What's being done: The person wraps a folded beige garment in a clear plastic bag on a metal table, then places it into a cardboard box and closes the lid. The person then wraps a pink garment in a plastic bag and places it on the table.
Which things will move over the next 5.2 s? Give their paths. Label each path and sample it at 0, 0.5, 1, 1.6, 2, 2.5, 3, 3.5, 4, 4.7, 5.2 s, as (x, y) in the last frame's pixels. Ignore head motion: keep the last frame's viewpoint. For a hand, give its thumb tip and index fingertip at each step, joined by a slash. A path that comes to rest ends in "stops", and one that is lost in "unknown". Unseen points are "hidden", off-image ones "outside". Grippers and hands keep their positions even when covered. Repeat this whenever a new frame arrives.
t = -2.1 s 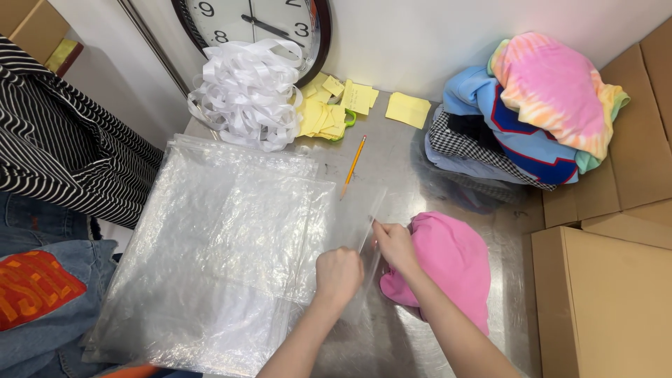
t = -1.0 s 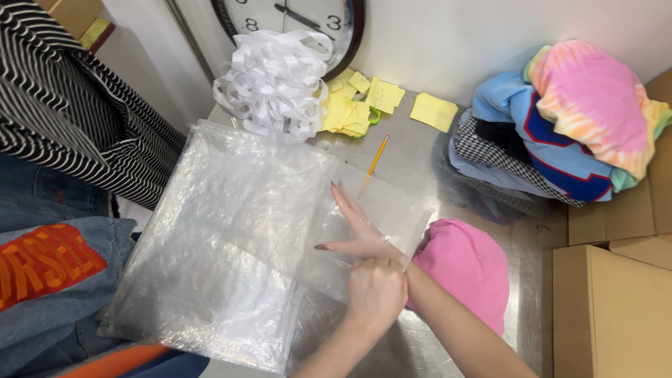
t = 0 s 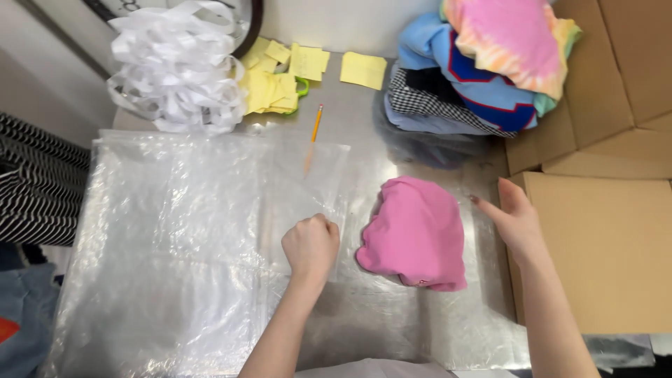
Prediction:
clear plastic bag: (262, 205) (263, 205) (262, 206) (251, 205) (250, 206) (237, 224) (247, 225) (249, 222) (246, 229) (238, 233) (240, 226)
folded pink garment: (416, 233) (392, 230) (382, 233) (401, 226) (388, 227) (353, 258) (348, 246) (351, 243) (330, 236) (332, 235) (326, 240)
left hand: (326, 227)/(324, 235) (324, 222)/(324, 232) (328, 225)/(324, 234) (329, 227)/(324, 235) (328, 223)/(325, 233) (323, 227)/(320, 236) (331, 235)/(328, 241) (329, 236)/(324, 240) (327, 233)/(322, 238) (314, 191)/(314, 194) (316, 188)/(316, 191)
right hand: (469, 200)/(494, 181) (404, 218)/(435, 210) (386, 216)/(408, 207) (422, 212)/(428, 194) (386, 214)/(383, 185) (326, 235)/(311, 198) (316, 221)/(301, 184) (378, 235)/(396, 217) (341, 218)/(357, 200) (343, 217)/(346, 193) (337, 215)/(337, 205)

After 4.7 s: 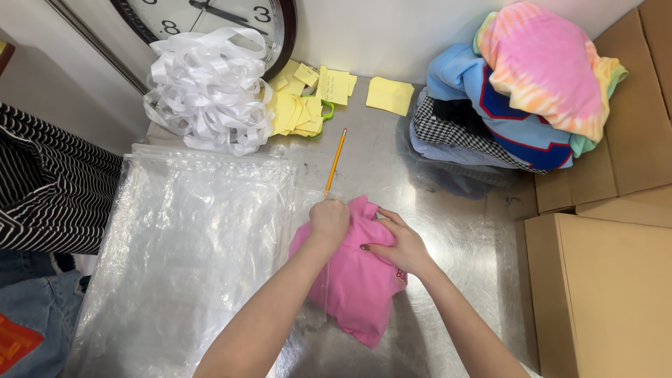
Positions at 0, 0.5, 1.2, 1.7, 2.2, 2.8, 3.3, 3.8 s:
clear plastic bag: (257, 252) (260, 248) (259, 233) (264, 220) (246, 231) (252, 237) (247, 250) (246, 255)
folded pink garment: (352, 268) (345, 271) (333, 273) (331, 264) (327, 263) (324, 259) (319, 246) (306, 242)
left hand: (335, 215)/(335, 218) (338, 215)/(338, 218) (347, 219)/(345, 220) (330, 237)/(319, 237) (291, 297)/(297, 312) (293, 294)/(300, 311) (308, 299)/(316, 313) (332, 305)/(332, 320)
right hand: (364, 249)/(369, 224) (358, 246)/(359, 236) (346, 251)/(350, 249) (348, 238)/(341, 220) (372, 272)/(384, 268) (324, 306)/(332, 294) (315, 279)/(330, 269) (318, 269)/(329, 274)

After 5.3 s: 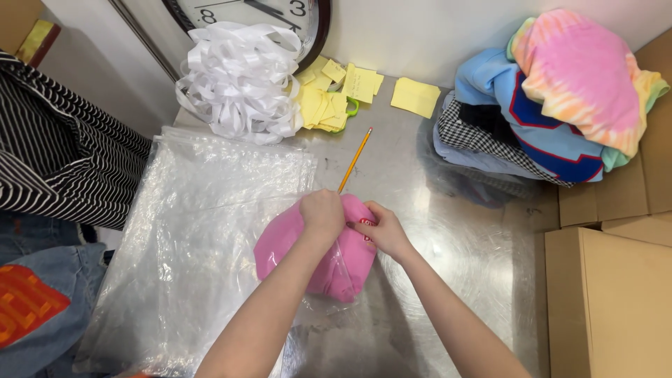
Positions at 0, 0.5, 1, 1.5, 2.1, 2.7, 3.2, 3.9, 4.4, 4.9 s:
clear plastic bag: (278, 250) (280, 252) (262, 255) (268, 252) (259, 245) (257, 241) (260, 235) (262, 236) (270, 236) (270, 237)
folded pink garment: (317, 250) (293, 255) (275, 251) (260, 247) (235, 235) (215, 233) (220, 225) (240, 226) (252, 230) (255, 228)
left hand: (332, 210)/(329, 212) (358, 227)/(356, 227) (340, 254)/(334, 235) (332, 302)/(333, 295) (328, 324)/(322, 330) (316, 328)/(323, 332) (325, 317)/(327, 320) (312, 267)/(307, 266) (299, 227)/(286, 198) (286, 225)/(271, 196)
right hand: (353, 229)/(354, 214) (344, 255)/(342, 247) (319, 258)/(325, 220) (280, 303)/(278, 241) (245, 292)/(265, 235) (239, 276)/(245, 236) (265, 268)/(257, 245) (353, 235)/(358, 245) (318, 219)/(332, 190) (318, 223)/(334, 195)

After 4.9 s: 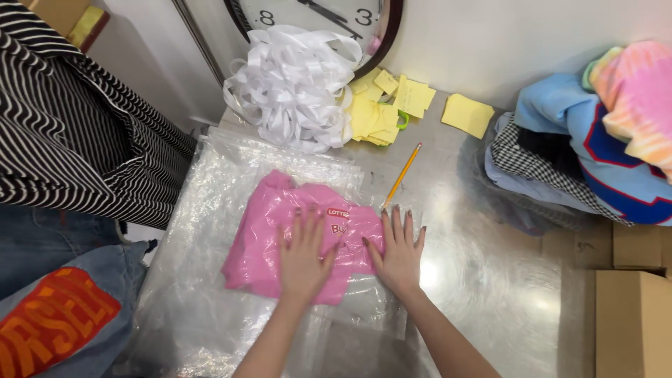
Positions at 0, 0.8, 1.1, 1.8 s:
clear plastic bag: (317, 252) (318, 254) (328, 253) (286, 294)
folded pink garment: (299, 239) (303, 243) (312, 243) (270, 302)
left hand: (338, 242)/(324, 211) (285, 235)/(249, 220) (276, 229)/(243, 221) (226, 316)/(213, 353)
right hand: (366, 240)/(384, 213) (380, 247)/(406, 221) (395, 266)/(412, 256) (325, 234)/(336, 246)

